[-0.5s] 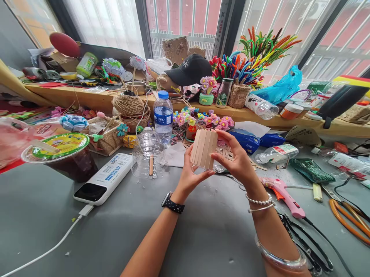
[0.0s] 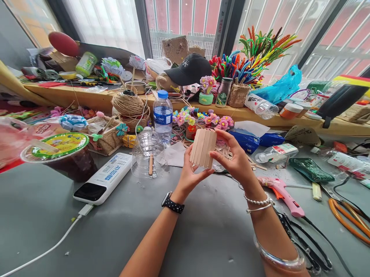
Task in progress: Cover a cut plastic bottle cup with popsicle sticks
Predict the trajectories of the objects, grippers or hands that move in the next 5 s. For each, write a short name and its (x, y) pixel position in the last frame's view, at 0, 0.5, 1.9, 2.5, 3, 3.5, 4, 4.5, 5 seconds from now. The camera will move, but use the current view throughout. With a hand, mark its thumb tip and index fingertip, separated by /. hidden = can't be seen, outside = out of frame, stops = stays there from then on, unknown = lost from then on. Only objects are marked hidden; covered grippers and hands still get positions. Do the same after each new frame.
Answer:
left hand: (212, 170)/(194, 145) (212, 169)/(194, 145) (202, 161)/(188, 142) (199, 158)/(182, 141) (206, 165)/(187, 144) (206, 164)/(188, 145) stops
right hand: (212, 154)/(216, 130) (211, 154)/(216, 130) (206, 154)/(218, 131) (210, 149)/(218, 138) (220, 144)/(224, 140) (221, 143)/(226, 138) (223, 143)/(218, 148) (225, 142)/(220, 149) (226, 141)/(222, 153)

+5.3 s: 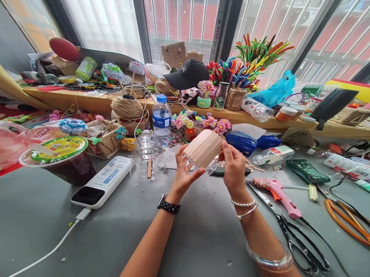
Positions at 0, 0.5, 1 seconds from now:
plastic cup covered with popsicle sticks: (204, 150) (203, 152) (207, 162)
left hand: (205, 169)/(187, 146) (203, 166)/(189, 148) (209, 169)/(203, 156)
right hand: (225, 144)/(221, 157) (224, 145)/(219, 156) (218, 149)/(215, 157)

